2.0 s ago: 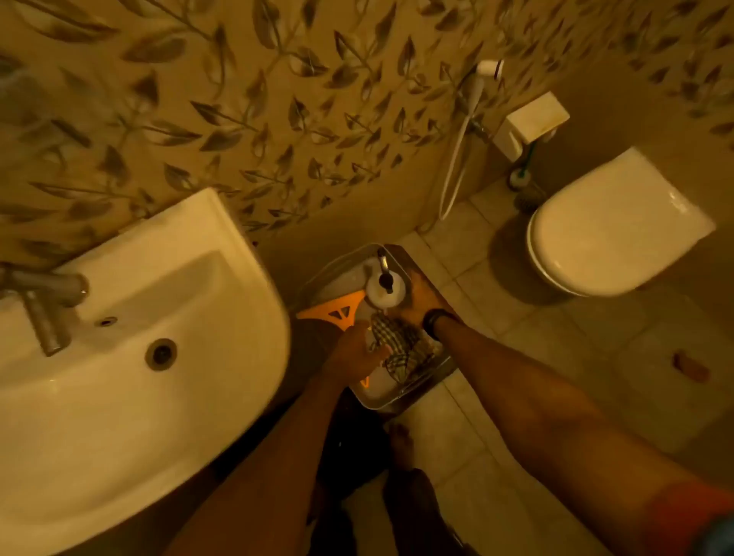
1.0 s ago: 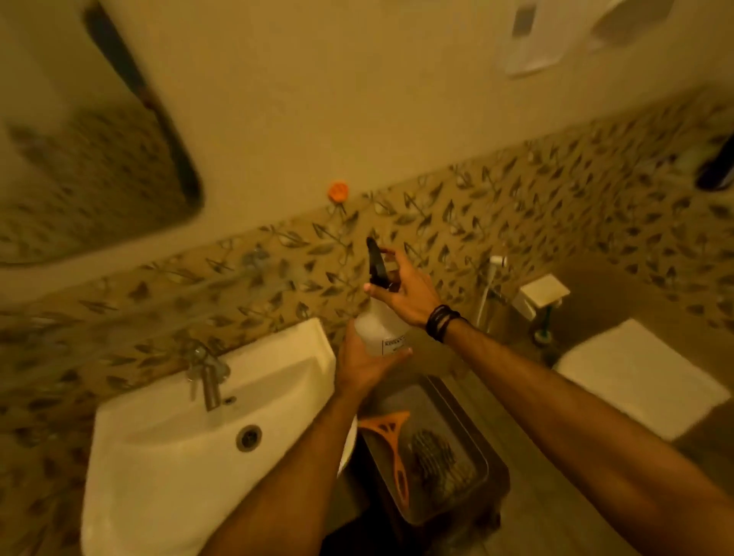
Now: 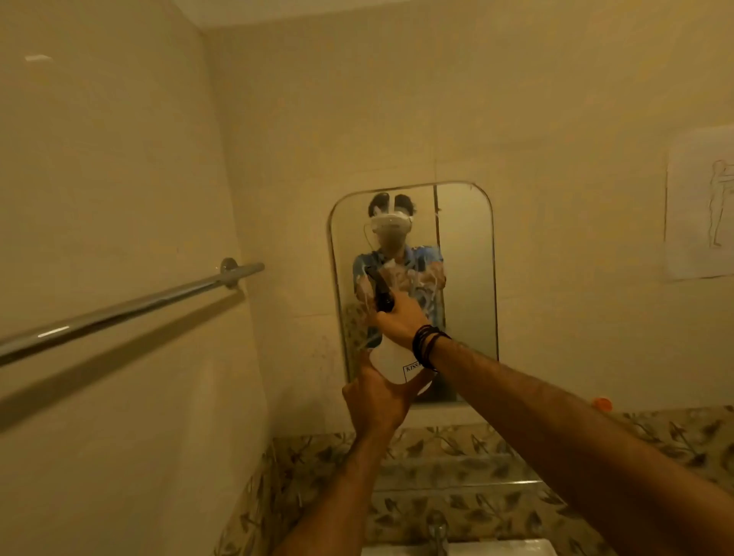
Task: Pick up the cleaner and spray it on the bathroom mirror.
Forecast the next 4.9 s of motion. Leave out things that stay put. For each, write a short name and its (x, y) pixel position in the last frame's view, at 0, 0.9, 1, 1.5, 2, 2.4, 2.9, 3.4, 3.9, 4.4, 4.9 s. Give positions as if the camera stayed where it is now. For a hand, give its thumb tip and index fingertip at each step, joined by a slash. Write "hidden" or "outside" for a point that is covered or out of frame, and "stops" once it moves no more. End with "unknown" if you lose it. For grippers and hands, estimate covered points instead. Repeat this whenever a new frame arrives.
white spray bottle with black nozzle: (395, 346) (423, 281) (435, 279) (492, 284) (470, 323) (424, 355) (427, 406) (450, 449) (507, 434) (494, 413) (473, 376)
left hand: (436, 367)/(383, 355) (464, 293)/(414, 292) (475, 292)/(421, 291) (534, 301)/(480, 289) (517, 339)/(461, 332) (464, 372)/(428, 359) (469, 429)/(423, 417) (498, 472)/(457, 460) (557, 471)/(504, 448) (533, 443)/(484, 423) (513, 402)/(457, 379)
right hand: (371, 319)/(374, 312) (401, 252)/(406, 252) (415, 248)/(418, 249) (470, 251)/(473, 258) (442, 291)/(449, 301) (398, 327)/(406, 331) (399, 381)/(406, 383) (420, 424)/(428, 427) (482, 402)/(488, 409) (462, 388)/(471, 388) (445, 340)/(454, 348)

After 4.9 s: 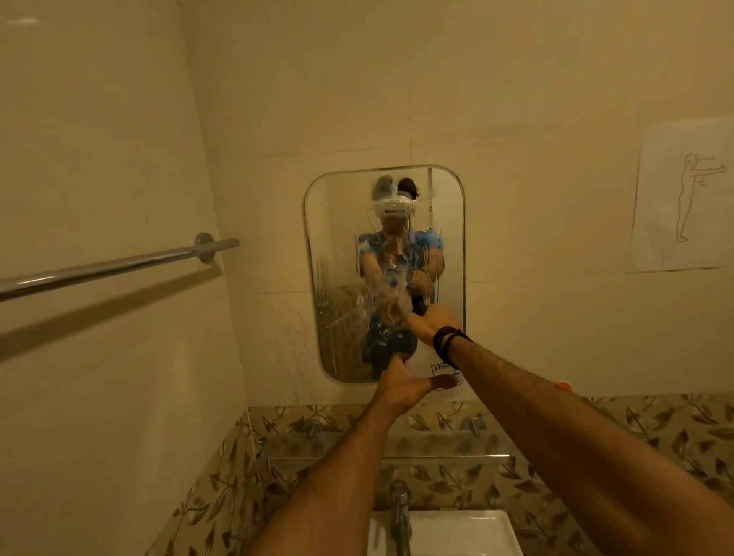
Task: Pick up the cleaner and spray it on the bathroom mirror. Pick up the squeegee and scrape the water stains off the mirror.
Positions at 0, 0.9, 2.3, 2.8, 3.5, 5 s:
white spray bottle with black nozzle: (431, 355) (381, 308) outside outside outside outside
orange squeegee: hidden hidden outside outside outside (609, 544)
left hand: (462, 379)/(417, 358) (406, 329)/(376, 316) outside outside outside outside
right hand: (408, 320)/(416, 329) (359, 272)/(371, 279) outside outside outside outside

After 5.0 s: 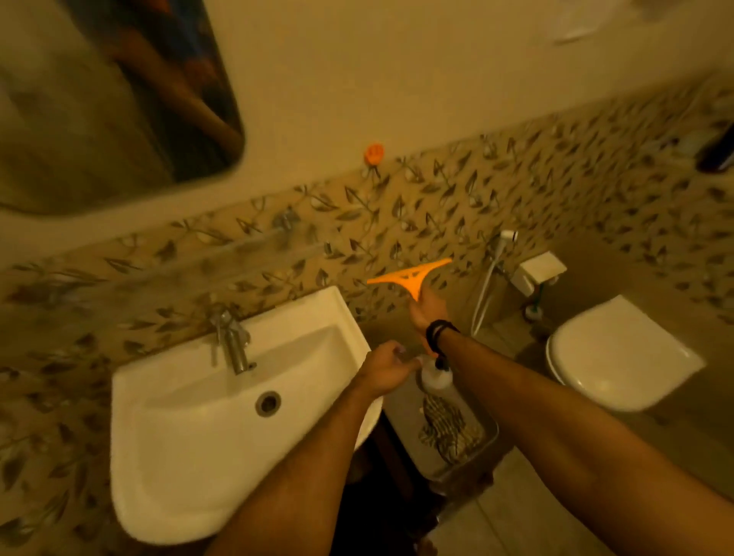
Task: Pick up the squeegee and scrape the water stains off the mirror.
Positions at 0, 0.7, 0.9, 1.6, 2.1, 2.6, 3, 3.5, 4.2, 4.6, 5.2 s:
orange squeegee: (413, 283) (229, 63) outside outside outside outside outside outside outside outside (28, 139)
left hand: (421, 358)/(407, 354) (259, 227)/(267, 208) (187, 171)/(190, 161) outside outside outside outside outside outside outside outside
right hand: (410, 299)/(413, 293) (213, 120)/(230, 126) (109, 30)/(133, 50) outside outside outside outside outside outside outside outside/(54, 196)

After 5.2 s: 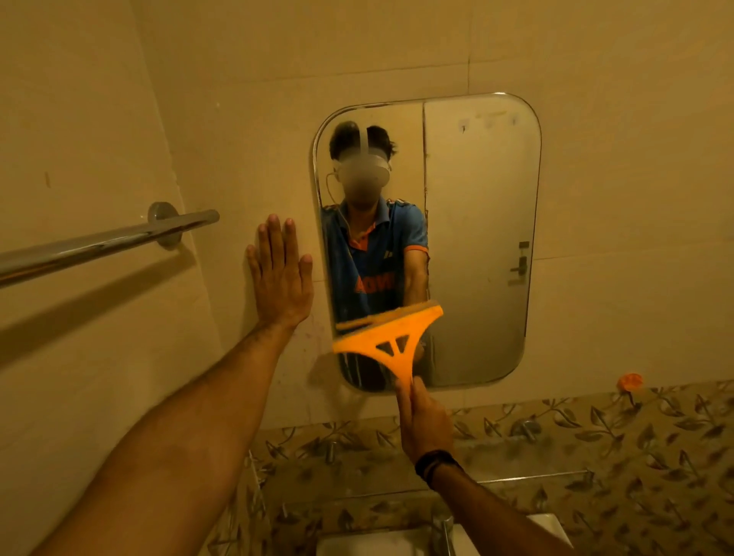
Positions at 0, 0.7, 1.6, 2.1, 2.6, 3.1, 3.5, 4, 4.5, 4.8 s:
orange squeegee: (397, 350) (400, 360) (388, 332) (393, 376) (385, 338) (400, 401) (404, 231) (416, 126) (422, 263) (430, 323)
left hand: (303, 255)/(283, 223) (305, 258)/(285, 228) (307, 265)/(285, 234) (306, 266)/(286, 235) (305, 266)/(284, 235) (307, 268)/(285, 236) (308, 246)/(289, 214) (308, 214)/(285, 181) (310, 209)/(287, 180) (310, 214)/(286, 187)
right hand: (399, 384)/(402, 391) (403, 392)/(408, 392) (392, 363)/(399, 359) (401, 411)/(404, 419) (392, 371)/(399, 370) (412, 438)/(417, 440) (411, 268)/(416, 265) (420, 155)/(421, 170) (428, 289)/(439, 268) (436, 348)/(437, 336)

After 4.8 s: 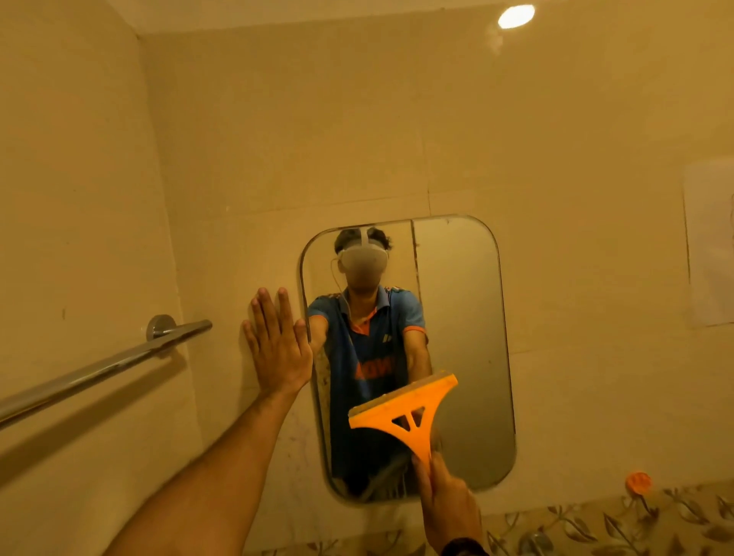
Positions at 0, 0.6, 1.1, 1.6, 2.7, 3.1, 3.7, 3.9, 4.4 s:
orange squeegee: (413, 424) (403, 304) (433, 466) (421, 365) (429, 457) (430, 496) (410, 500) (414, 513) (428, 367)
left hand: (296, 319)/(276, 295) (296, 324)/(276, 297) (296, 325)/(275, 298) (298, 349)/(278, 322) (300, 353)/(280, 326) (300, 353)/(279, 326) (301, 353)/(280, 326) (301, 354)/(280, 327) (299, 350)/(280, 317)
right hand: (419, 454)/(423, 437) (407, 332)/(406, 332) (442, 505)/(444, 493) (425, 398)/(433, 388) (434, 493)/(441, 480) (438, 537)/(443, 541) (417, 543)/(428, 553) outside (434, 401)/(443, 398)

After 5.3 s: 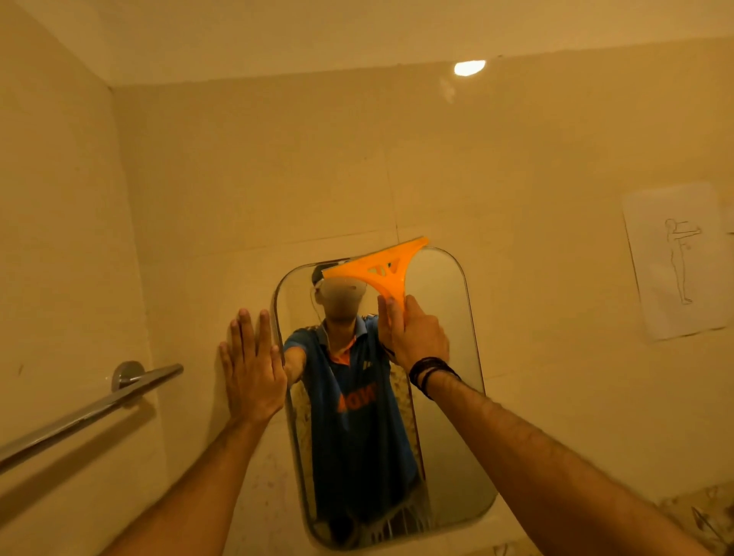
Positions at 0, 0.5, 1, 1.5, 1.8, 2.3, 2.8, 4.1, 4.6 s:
orange squeegee: (388, 275) (419, 393) (403, 293) (427, 411) (440, 480) (434, 389) (459, 526) (473, 417) (455, 292)
left hand: (272, 343)/(259, 315) (270, 342)/(257, 314) (271, 344)/(256, 316) (269, 348)/(252, 320) (268, 350)/(251, 323) (271, 381)/(249, 355) (274, 388)/(252, 362) (274, 374)/(259, 341) (272, 331)/(256, 306)
right hand: (392, 299)/(399, 313) (426, 429)/(429, 408) (406, 317)/(414, 335) (433, 446)/(435, 434) (451, 520)/(454, 527) (440, 421)/(443, 416) outside (486, 449)/(483, 463) (461, 315)/(464, 330)

